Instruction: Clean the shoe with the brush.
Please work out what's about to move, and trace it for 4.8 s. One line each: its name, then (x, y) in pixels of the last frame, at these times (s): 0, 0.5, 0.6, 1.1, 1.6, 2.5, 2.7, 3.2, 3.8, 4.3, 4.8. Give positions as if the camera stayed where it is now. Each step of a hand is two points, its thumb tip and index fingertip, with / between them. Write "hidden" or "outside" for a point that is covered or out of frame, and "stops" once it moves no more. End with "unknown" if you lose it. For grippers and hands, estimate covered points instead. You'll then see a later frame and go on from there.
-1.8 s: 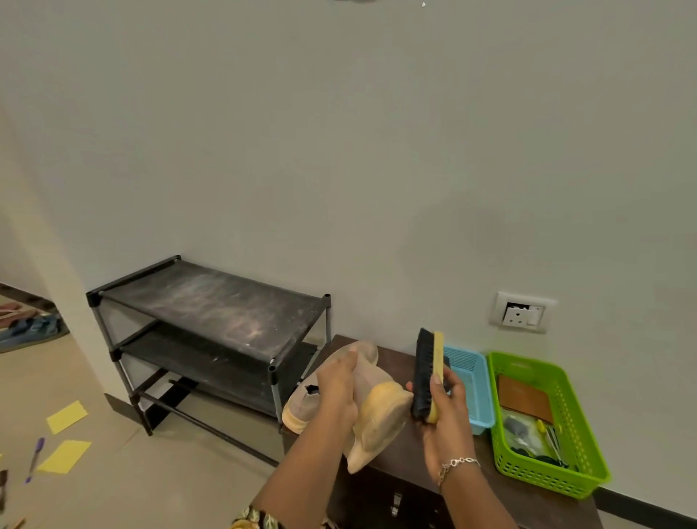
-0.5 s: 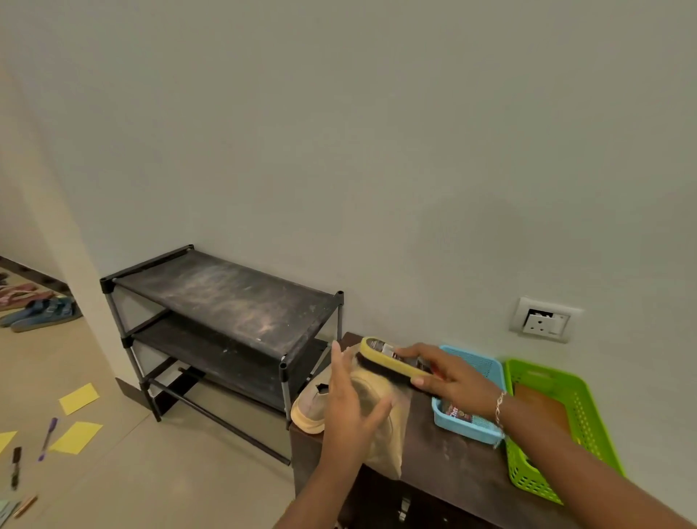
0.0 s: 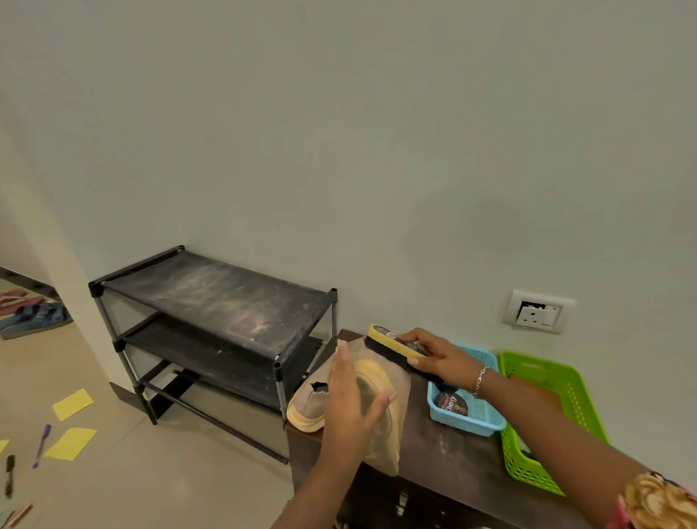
beige slip-on shoe: (381, 406) (364, 413) (360, 408) (351, 389) (358, 392) (366, 391) (364, 389) (357, 398) (376, 399) (372, 406) (369, 400)
yellow shoe brush with black bristles: (399, 351) (393, 397) (381, 383) (376, 415) (388, 421) (400, 462) (393, 437) (386, 418) (415, 390) (411, 370) (411, 403)
left hand: (403, 383)/(339, 333) (366, 374)/(339, 336) (366, 368)/(341, 336) (342, 355)/(330, 337) (347, 352)/(335, 337) (349, 353)/(337, 337) (348, 350)/(337, 336) (346, 355)/(335, 339) (362, 351)/(365, 337) (369, 371)/(387, 335) (375, 364)/(369, 331)
right hand: (402, 361)/(395, 343) (393, 422)/(392, 389) (382, 410)/(384, 378) (369, 434)/(380, 411) (375, 438)/(388, 421) (397, 463)/(398, 457) (387, 438)/(395, 426) (382, 420)/(388, 400) (412, 393)/(422, 374) (410, 371)/(414, 354) (406, 408)/(417, 383)

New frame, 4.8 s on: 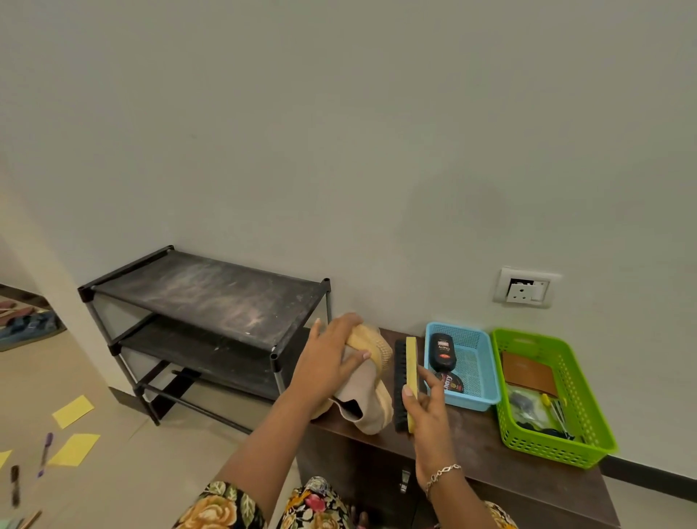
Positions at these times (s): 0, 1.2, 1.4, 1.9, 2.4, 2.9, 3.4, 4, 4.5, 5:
beige slip-on shoe: (365, 382) (350, 366) (335, 368) (336, 377) (346, 377) (356, 375) (363, 385) (355, 381) (382, 393) (387, 379)
yellow shoe brush with black bristles: (406, 382) (374, 378) (360, 360) (366, 396) (387, 417) (389, 431) (399, 442) (403, 443) (430, 425) (421, 416)
left hand: (369, 347)/(362, 315) (350, 339)/(343, 316) (336, 335)/(337, 316) (330, 348)/(317, 320) (335, 345)/(319, 316) (352, 342)/(335, 307) (342, 365)/(387, 330) (340, 413)/(335, 357) (386, 432)/(350, 413) (379, 404)/(349, 392)
right hand: (401, 387)/(410, 362) (364, 380)/(376, 359) (348, 374)/(363, 350) (359, 413)/(369, 391) (382, 428)/(389, 416) (384, 444)/(390, 440) (397, 439)/(400, 436) (401, 440)/(402, 435) (427, 426)/(429, 413) (420, 416)/(422, 403)

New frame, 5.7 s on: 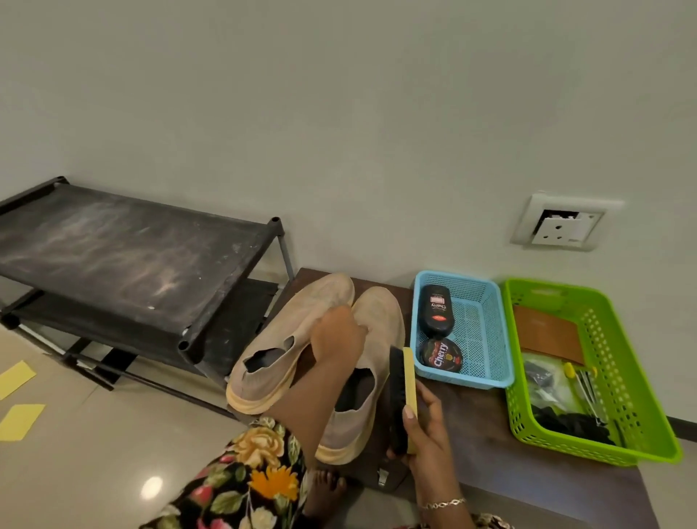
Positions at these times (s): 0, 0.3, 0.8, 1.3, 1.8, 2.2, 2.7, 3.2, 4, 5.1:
beige slip-on shoe: (370, 365) (376, 361) (365, 302) (352, 369) (364, 372) (340, 348) (316, 339) (308, 333) (375, 318) (364, 348)
beige slip-on shoe: (288, 342) (288, 342) (288, 342) (288, 342) (288, 342) (288, 342) (288, 342) (288, 342) (288, 342) (299, 334)
yellow shoe brush with black bristles: (403, 398) (412, 391) (444, 390) (355, 304) (436, 338) (412, 337) (370, 333) (375, 368) (410, 401) (397, 398)
left hand: (364, 319)/(345, 315) (361, 317)/(348, 311) (329, 302)/(339, 298) (339, 356)/(333, 321) (338, 365)/(350, 368) (318, 338)/(319, 344) (300, 333)/(300, 339) (289, 326)/(281, 337) (356, 282)/(349, 278) (266, 340)/(274, 313)
right hand: (398, 406)/(407, 381) (407, 397)/(418, 375) (429, 428)/(441, 368) (367, 330)/(355, 270) (429, 357)/(429, 301) (394, 364)/(416, 305) (357, 366)/(376, 317) (360, 401)/(378, 358) (388, 433)/(417, 396) (381, 426)/(403, 392)

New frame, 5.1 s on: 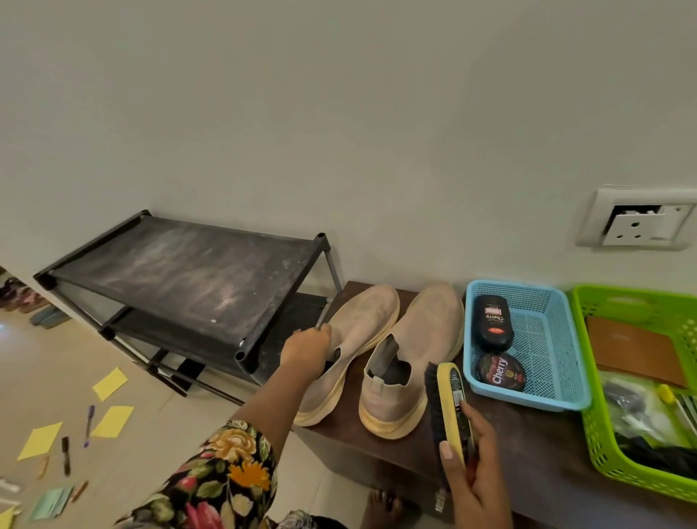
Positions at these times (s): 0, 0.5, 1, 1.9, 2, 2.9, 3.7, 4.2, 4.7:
beige slip-on shoe: (348, 347) (328, 361) (371, 410) outside outside outside outside outside outside
yellow shoe brush with black bristles: (450, 417) (437, 420) (499, 485) outside outside outside (456, 500) (425, 524) (396, 474)
left hand: (316, 352)/(323, 326) (285, 345)/(285, 341) (292, 373)/(308, 379) (427, 507)/(424, 494) (424, 506)/(424, 495) outside outside outside outside/(383, 521)
right hand: (434, 446)/(455, 410) (430, 441)/(448, 404) (485, 506)/(508, 468) outside outside outside (474, 505)/(437, 464) outside/(415, 511) (410, 508)/(393, 451)

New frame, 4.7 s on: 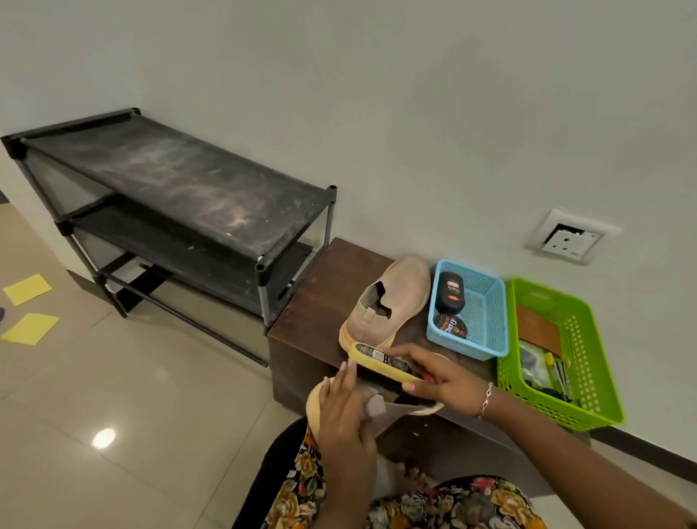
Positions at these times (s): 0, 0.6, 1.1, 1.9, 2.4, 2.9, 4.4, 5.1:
beige slip-on shoe: (379, 406) (383, 387) (387, 388) (388, 387) (380, 378) stops
yellow shoe brush with black bristles: (388, 369) (389, 362) (380, 370) (365, 365) (388, 381) (389, 368) (435, 366) (449, 378)
left hand: (369, 416)/(383, 390) (350, 387)/(362, 367) (348, 386)/(349, 341) (352, 384)/(338, 339) (343, 383)/(342, 341) (349, 380)/(348, 341) (344, 387)/(359, 368) (333, 381)/(347, 364)
right hand: (398, 387)/(385, 355) (391, 381)/(387, 353) (385, 391)/(382, 360) (366, 385)/(363, 360) (393, 409)/(381, 377) (393, 383)/(392, 358) (446, 386)/(435, 359) (462, 401)/(454, 367)

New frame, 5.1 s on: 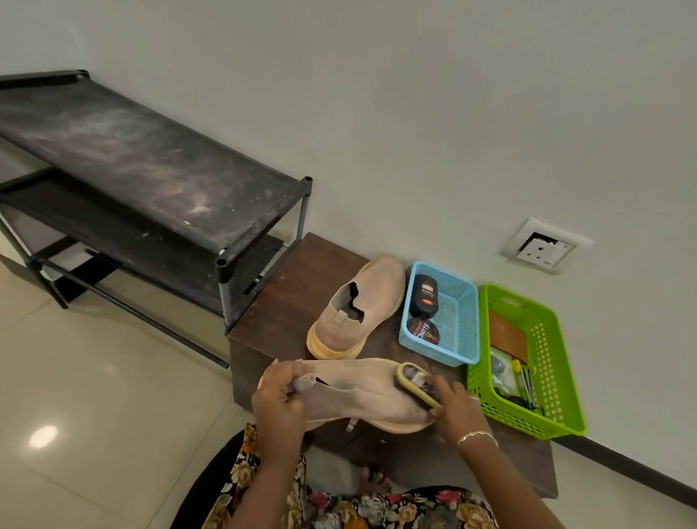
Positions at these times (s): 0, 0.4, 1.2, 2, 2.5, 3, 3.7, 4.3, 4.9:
beige slip-on shoe: (348, 394) (349, 393) (357, 394) (354, 393) (358, 394) (360, 394) (363, 394) (348, 393) (348, 389)
yellow shoe brush with black bristles: (419, 386) (413, 389) (357, 390) (409, 389) (390, 397) (381, 398) (447, 379) (417, 366) (380, 368)
left hand: (298, 390)/(314, 372) (295, 382)/(309, 369) (306, 382)/(316, 373) (300, 381)/(306, 383) (309, 382)/(312, 385) (312, 385)/(315, 387) (319, 376)/(320, 376) (304, 362)/(307, 365) (302, 363)/(311, 352)
right hand: (432, 410)/(425, 375) (426, 418)/(420, 377) (370, 418)/(368, 376) (416, 411)/(416, 379) (393, 418)/(400, 385) (393, 421)/(392, 385) (441, 397)/(454, 374) (417, 388)/(428, 354) (385, 392)/(396, 352)

